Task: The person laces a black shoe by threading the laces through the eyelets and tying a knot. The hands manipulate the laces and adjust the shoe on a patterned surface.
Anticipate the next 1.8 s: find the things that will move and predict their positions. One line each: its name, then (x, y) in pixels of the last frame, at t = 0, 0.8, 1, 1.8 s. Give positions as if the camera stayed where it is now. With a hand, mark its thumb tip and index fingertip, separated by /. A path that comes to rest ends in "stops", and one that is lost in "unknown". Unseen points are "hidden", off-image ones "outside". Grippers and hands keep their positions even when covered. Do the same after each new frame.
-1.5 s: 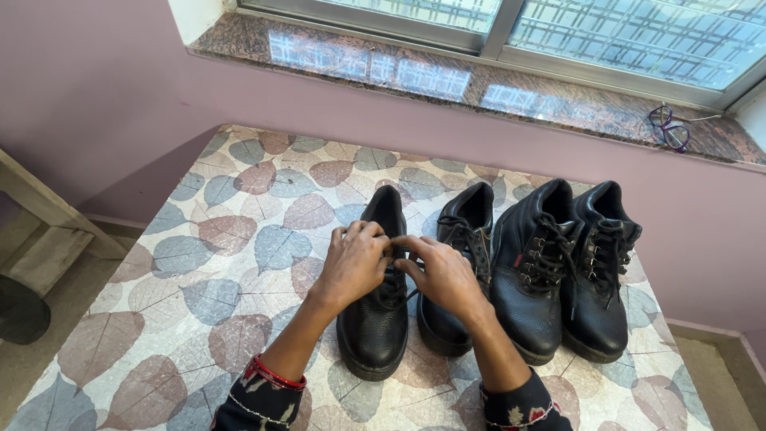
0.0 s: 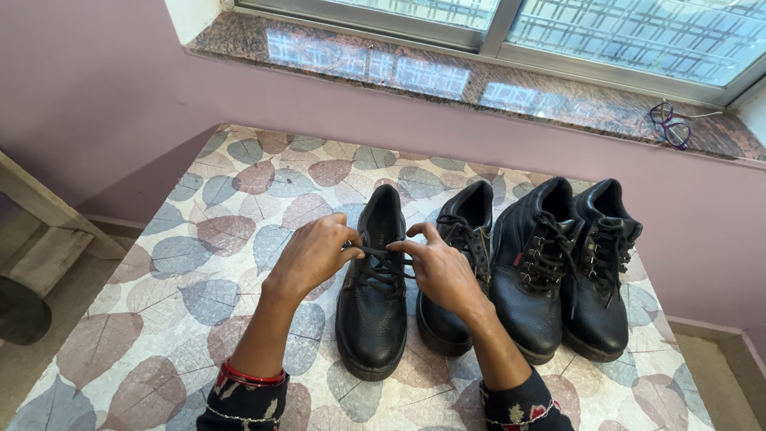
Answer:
left hand: (360, 257)/(356, 245) (354, 198)/(354, 201) (366, 255)/(363, 233) (348, 210)/(345, 208)

